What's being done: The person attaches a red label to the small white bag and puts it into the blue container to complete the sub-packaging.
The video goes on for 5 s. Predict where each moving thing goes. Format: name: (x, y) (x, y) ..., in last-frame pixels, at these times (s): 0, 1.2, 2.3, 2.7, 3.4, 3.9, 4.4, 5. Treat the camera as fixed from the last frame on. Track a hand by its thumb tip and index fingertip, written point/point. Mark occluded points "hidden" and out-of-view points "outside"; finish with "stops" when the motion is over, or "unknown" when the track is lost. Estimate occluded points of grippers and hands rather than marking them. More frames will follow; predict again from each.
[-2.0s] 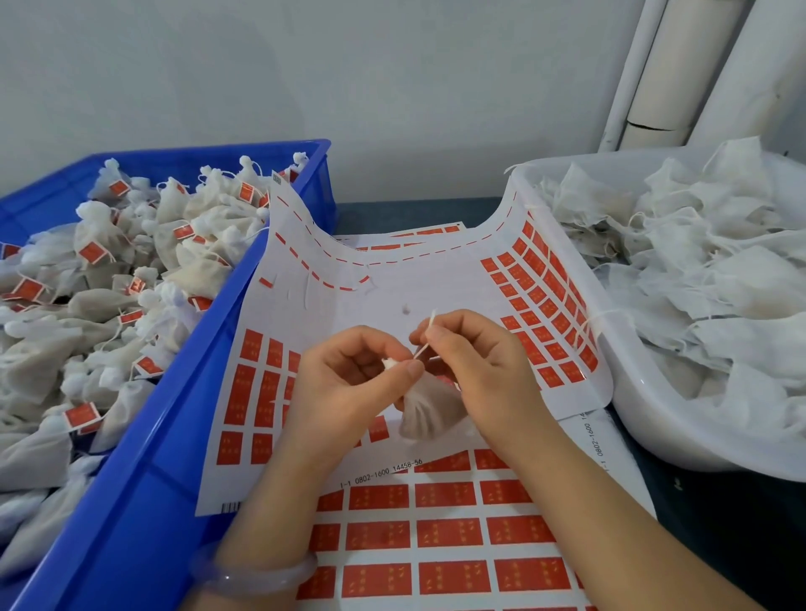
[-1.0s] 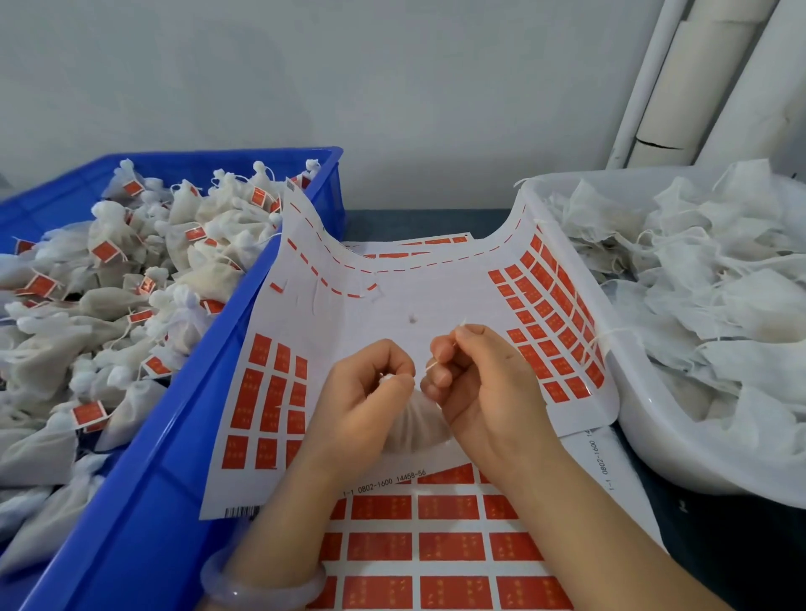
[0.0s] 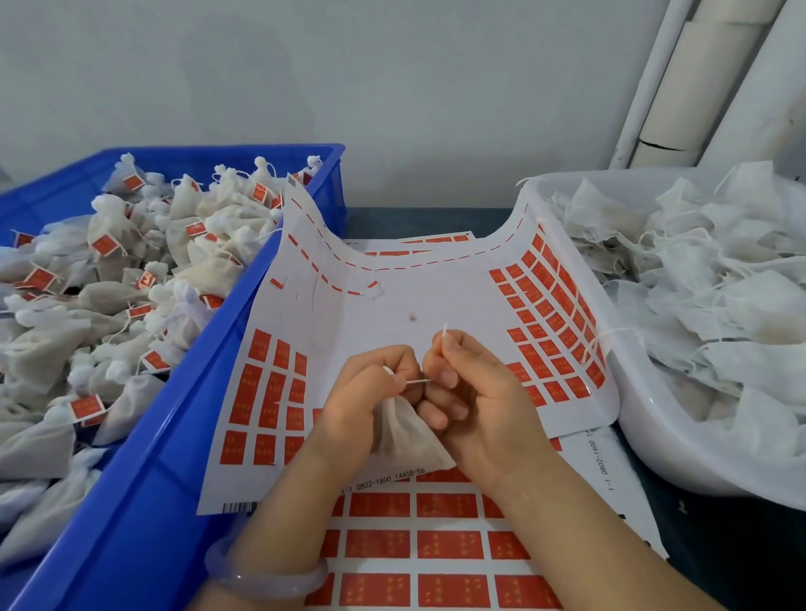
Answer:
small white drawstring bag: (408, 436) (349, 396) (358, 398) (357, 398) (346, 392) (339, 386) (333, 383) (328, 383)
left hand: (405, 383)/(403, 401) (323, 343)/(329, 357) (335, 350)/(336, 370) (335, 349)/(334, 372) (325, 340)/(329, 363) (312, 337)/(320, 353) (299, 333)/(313, 341) (291, 335)/(298, 342)
right hand: (439, 334)/(440, 361) (393, 388)/(377, 362) (389, 387)/(368, 369) (389, 384)/(380, 376) (394, 384)/(387, 377) (373, 400)/(367, 397) (381, 397)/(378, 388) (368, 402)/(367, 352)

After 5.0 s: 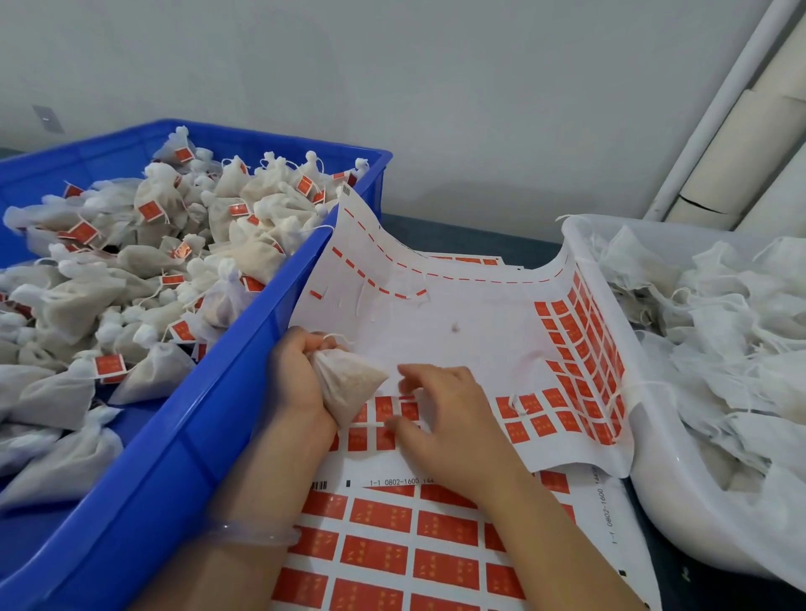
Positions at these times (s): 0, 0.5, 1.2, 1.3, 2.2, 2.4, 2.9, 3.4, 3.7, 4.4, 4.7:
left hand: (317, 329)/(324, 336) (317, 330)/(328, 340) (324, 329)/(342, 337) (325, 330)/(344, 338) (324, 332)/(333, 340) (322, 331)/(339, 342) (325, 330)/(335, 337) (326, 331)/(336, 335) (325, 330)/(336, 340) (328, 332)/(336, 342) (329, 333)/(340, 349)
right hand: (382, 408)/(387, 358) (414, 406)/(408, 386) (408, 408)/(407, 383) (407, 411)/(402, 397) (404, 411)/(394, 390) (403, 408)/(389, 380) stops

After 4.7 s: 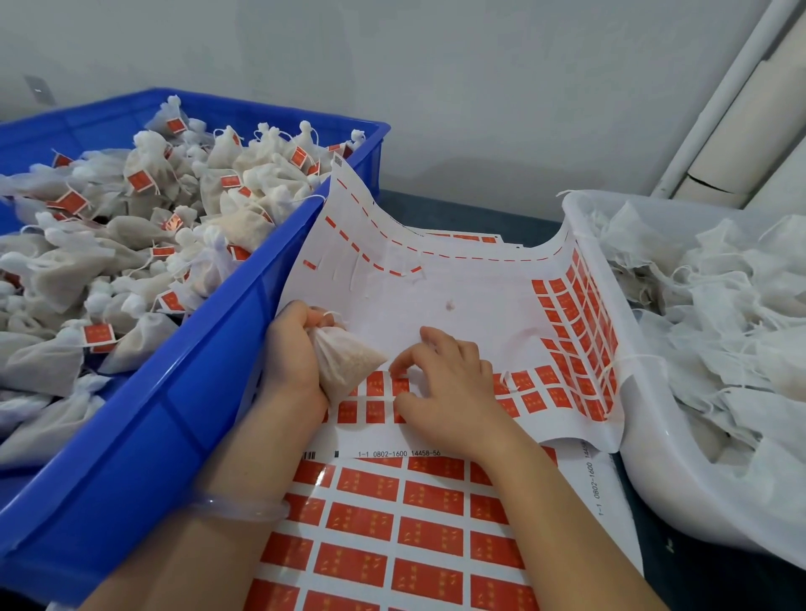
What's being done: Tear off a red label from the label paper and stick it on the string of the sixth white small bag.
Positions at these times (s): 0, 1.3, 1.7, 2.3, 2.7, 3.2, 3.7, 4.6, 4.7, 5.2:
small white drawstring bag: (343, 360) (345, 359) (346, 360) (345, 360) (346, 360) (361, 362) (426, 386) (415, 393) (411, 394) (411, 398)
red sticker label: (401, 397) (401, 397) (401, 397) (401, 397) (403, 399) (473, 326) (480, 311) (478, 315) stops
left hand: (319, 305)/(329, 320) (322, 307)/(339, 327) (323, 308)/(340, 328) (322, 307)/(339, 325) (322, 308)/(337, 326) (354, 310)/(358, 322) (414, 333)/(416, 341) (411, 329)/(385, 333) (404, 332)/(376, 341) (415, 338)/(428, 326)
right hand: (392, 384)/(385, 356) (386, 382)/(400, 362) (387, 385)/(398, 365) (389, 379)/(406, 337) (404, 370)/(395, 369) (488, 315)/(470, 321) (492, 317)/(480, 306) (472, 319)/(475, 306) stops

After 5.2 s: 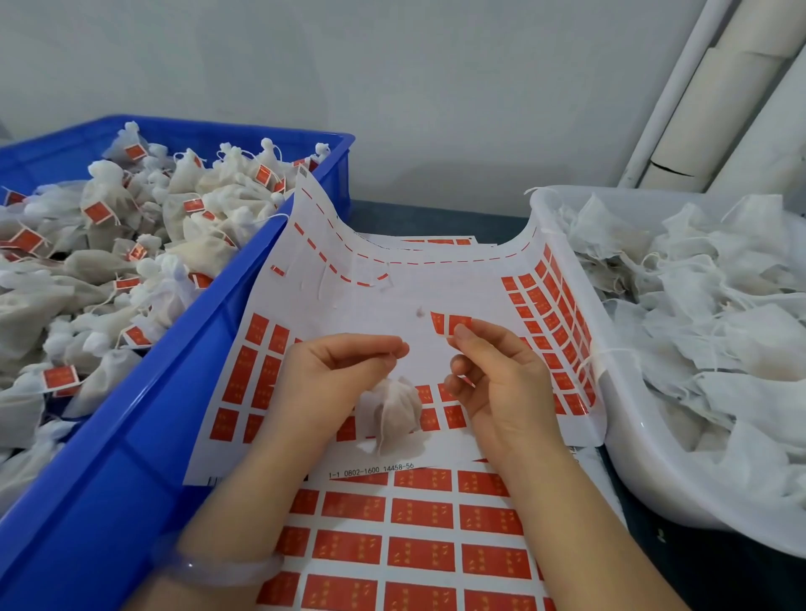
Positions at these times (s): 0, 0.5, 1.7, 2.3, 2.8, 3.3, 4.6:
small white drawstring bag: (392, 413) (405, 419) (410, 425) stops
red sticker label: (451, 325) (441, 334) (422, 360) (421, 356) (409, 356) stops
left hand: (391, 350)/(402, 338) (419, 374)/(414, 309) (428, 397)/(440, 328) (420, 364)/(413, 317) (404, 361)/(423, 370) (412, 365)/(428, 365) (408, 358)/(411, 341)
right hand: (448, 328)/(450, 315) (436, 336)/(432, 327) (413, 354)/(408, 346) (409, 353)/(409, 361) (415, 346)/(408, 347) (422, 354)/(401, 337) (418, 360)/(403, 350)

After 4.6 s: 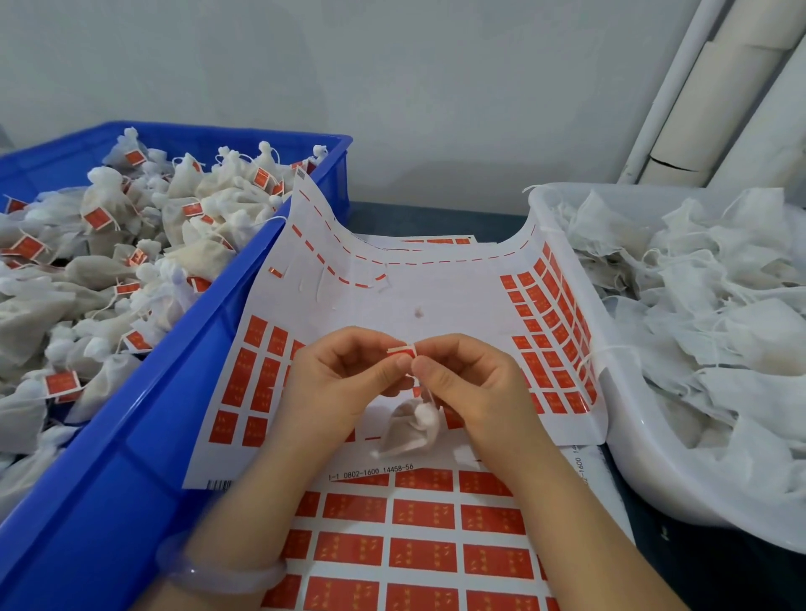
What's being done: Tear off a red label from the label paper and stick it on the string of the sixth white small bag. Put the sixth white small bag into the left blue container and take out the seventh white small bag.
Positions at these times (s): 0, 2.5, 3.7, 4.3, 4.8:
small white drawstring bag: (411, 428) (204, 258) stops
red sticker label: (404, 353) (225, 223) stops
small white drawstring bag: hidden hidden (644, 288) (403, 360) (414, 366)
left hand: (407, 359)/(410, 343) (398, 377)/(409, 375) (438, 386)/(437, 372) (371, 297)/(391, 297) (403, 342)/(408, 341)
right hand: (416, 361)/(401, 352) (271, 214)/(276, 215) (643, 230)/(628, 232) (409, 319)/(414, 299) (440, 326)/(435, 314)

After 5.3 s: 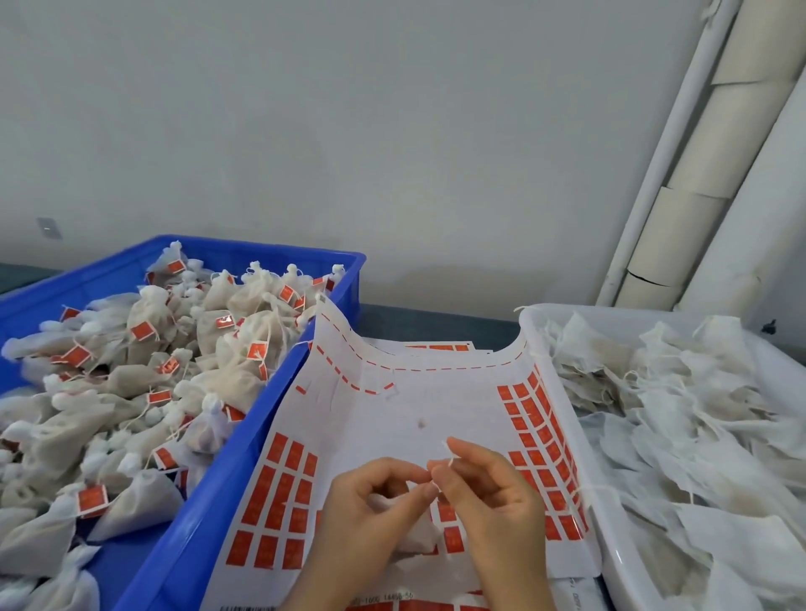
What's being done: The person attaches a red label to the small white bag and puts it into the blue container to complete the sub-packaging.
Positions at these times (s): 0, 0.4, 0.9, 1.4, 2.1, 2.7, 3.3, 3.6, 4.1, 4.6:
small white drawstring bag: (413, 523) (414, 537) (407, 516) (414, 529) (412, 520) (422, 519) (424, 535) (415, 539) (426, 512) (411, 534)
left hand: (440, 481)/(438, 487) (418, 491)/(426, 504) (405, 463)/(414, 472) (426, 486)/(434, 500) (423, 503)/(415, 492) (420, 520)/(415, 521) (411, 503)/(426, 500) (414, 502)/(422, 504) (417, 509)/(433, 513) (409, 505)/(441, 488)
right hand: (435, 476)/(441, 446) (484, 455)/(490, 429) (457, 469)/(443, 482) (432, 470)/(426, 474) (435, 477)/(431, 490) (437, 487)/(432, 493) (438, 484)/(430, 491) (428, 482)/(417, 493) (435, 485)/(428, 491) (408, 493)/(407, 505)

